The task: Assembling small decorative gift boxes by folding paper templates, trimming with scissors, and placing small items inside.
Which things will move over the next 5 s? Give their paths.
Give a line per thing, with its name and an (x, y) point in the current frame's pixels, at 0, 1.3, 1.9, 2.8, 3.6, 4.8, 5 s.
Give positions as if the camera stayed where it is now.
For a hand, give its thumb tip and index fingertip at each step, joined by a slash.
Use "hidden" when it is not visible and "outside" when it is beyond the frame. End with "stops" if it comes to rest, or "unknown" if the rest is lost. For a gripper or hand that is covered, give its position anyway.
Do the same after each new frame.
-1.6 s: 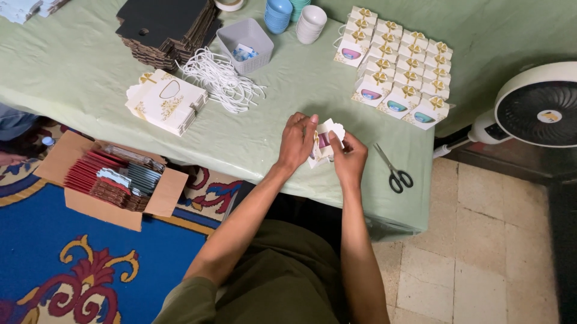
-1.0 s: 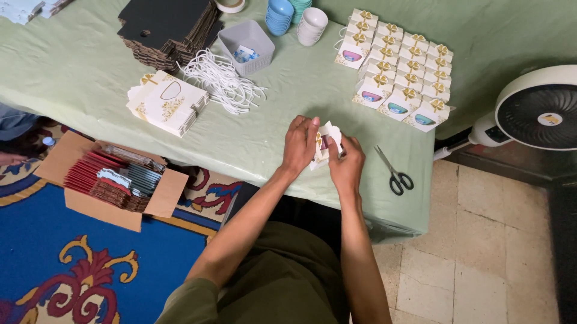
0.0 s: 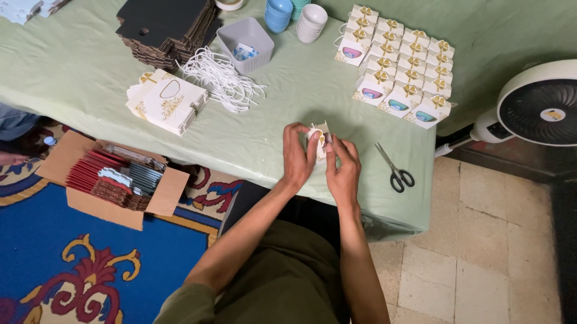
left hand: (317, 135)/(308, 132) (318, 139)/(325, 129) (310, 144)/(323, 138) (316, 151)/(313, 143) stops

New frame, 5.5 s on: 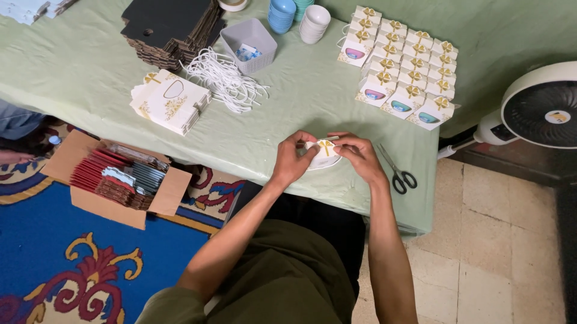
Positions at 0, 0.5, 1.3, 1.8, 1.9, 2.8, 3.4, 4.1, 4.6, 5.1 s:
left hand: (318, 146)/(316, 140) (317, 147)/(316, 141) (319, 148)/(320, 144) (319, 146)/(321, 143) (319, 146)/(321, 139) (320, 142)/(323, 138) (322, 142)/(324, 138) stops
right hand: (334, 151)/(332, 144) (332, 152)/(334, 145) (330, 151)/(331, 146) (331, 153)/(332, 151) (330, 152)/(331, 149) (331, 149)/(336, 143) (329, 154)/(342, 149) (330, 151)/(344, 149) (326, 153)/(341, 149) (332, 152)/(345, 155)

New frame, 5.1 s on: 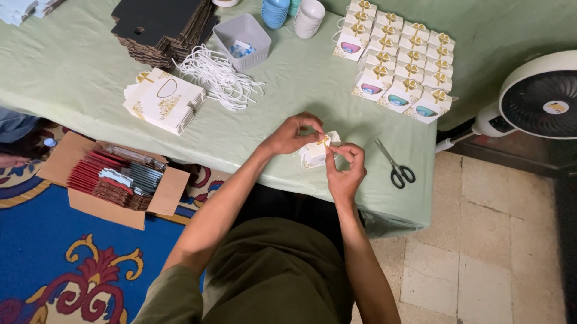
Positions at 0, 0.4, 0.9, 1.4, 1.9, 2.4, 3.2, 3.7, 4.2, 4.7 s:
left hand: (324, 138)/(324, 133) (324, 139)/(325, 135) (325, 141)/(322, 136) (326, 142)/(324, 136) (326, 157)/(325, 144) (322, 158)/(322, 145) (314, 151)/(316, 143) (311, 147)/(315, 140) (313, 134)/(319, 129) (306, 128)/(304, 120)
right hand: (328, 148)/(341, 150) (326, 150)/(333, 152) (325, 156)/(328, 156) (319, 158)/(325, 156) (330, 157)/(332, 151) (331, 137)/(333, 127) (333, 142)/(331, 134) (324, 152)/(330, 134) (326, 142)/(332, 126) (316, 158)/(331, 140)

